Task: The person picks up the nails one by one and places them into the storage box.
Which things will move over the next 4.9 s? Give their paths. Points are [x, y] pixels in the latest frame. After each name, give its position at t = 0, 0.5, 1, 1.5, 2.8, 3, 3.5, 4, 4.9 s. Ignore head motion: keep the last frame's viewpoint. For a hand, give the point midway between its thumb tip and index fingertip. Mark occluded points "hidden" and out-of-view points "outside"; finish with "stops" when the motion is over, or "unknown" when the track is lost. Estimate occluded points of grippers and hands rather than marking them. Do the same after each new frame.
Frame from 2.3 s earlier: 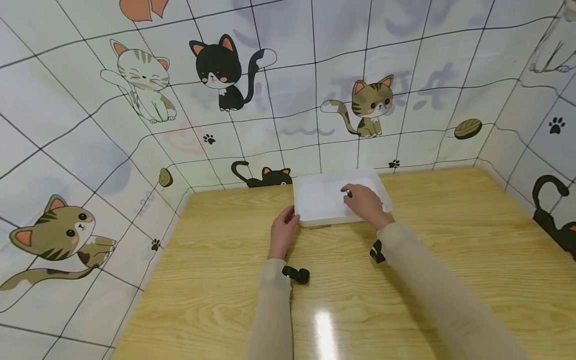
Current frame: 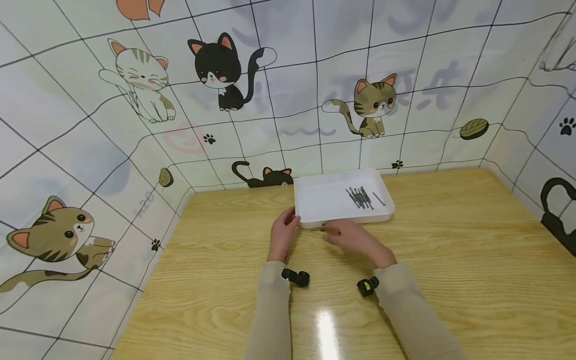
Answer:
dark metal nail: [318, 229] [318, 229] [322, 231] [325, 238] [330, 246] [332, 246] [332, 242] [333, 232] [331, 208]
right hand: [326, 233] [325, 236] [327, 235] [330, 238] [338, 247] [339, 249] [339, 245] [335, 233] [333, 210]

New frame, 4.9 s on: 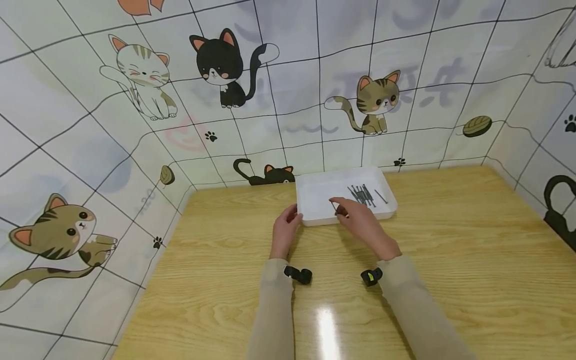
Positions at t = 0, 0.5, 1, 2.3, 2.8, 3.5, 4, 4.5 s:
dark metal nail: [334, 206] [343, 182] [343, 180] [345, 187] [345, 189] hidden hidden [347, 196]
right hand: [336, 208] [346, 184] [347, 182] [349, 188] [350, 189] [348, 187] [342, 195] [317, 227]

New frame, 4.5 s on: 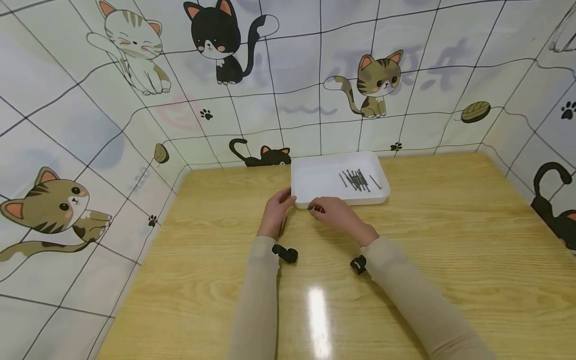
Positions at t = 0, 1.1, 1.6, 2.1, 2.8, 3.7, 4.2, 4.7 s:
dark metal nail: [284, 225] [288, 226] [299, 221] [305, 217] [323, 220] [338, 175] [338, 172] [339, 178]
right hand: [313, 210] [293, 229] [301, 218] [309, 221] [328, 225] [341, 177] [341, 173] [343, 179]

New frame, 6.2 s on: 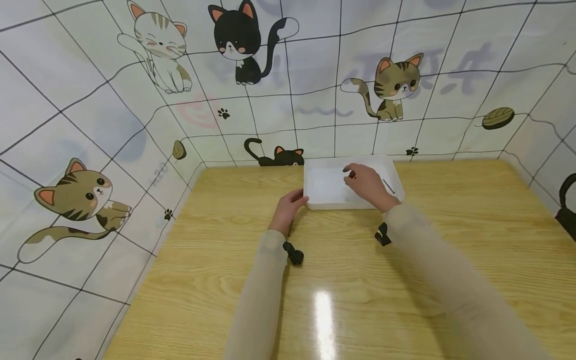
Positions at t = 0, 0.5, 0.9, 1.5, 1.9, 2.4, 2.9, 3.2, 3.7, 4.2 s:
dark metal nail: hidden hidden [290, 230] [290, 230] hidden hidden hidden hidden [302, 214] [311, 202]
right hand: [348, 176] [321, 203] [306, 219] [297, 220] [295, 223] [301, 221] [303, 221] [303, 224] [306, 217] [314, 204]

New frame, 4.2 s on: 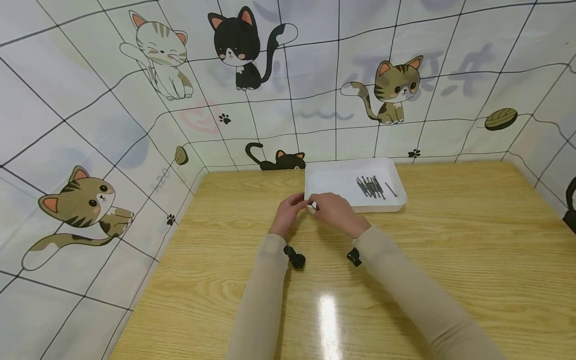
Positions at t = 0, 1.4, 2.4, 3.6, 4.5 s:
dark metal nail: [312, 206] [357, 178] [357, 183] stops
right hand: [315, 208] [361, 179] stops

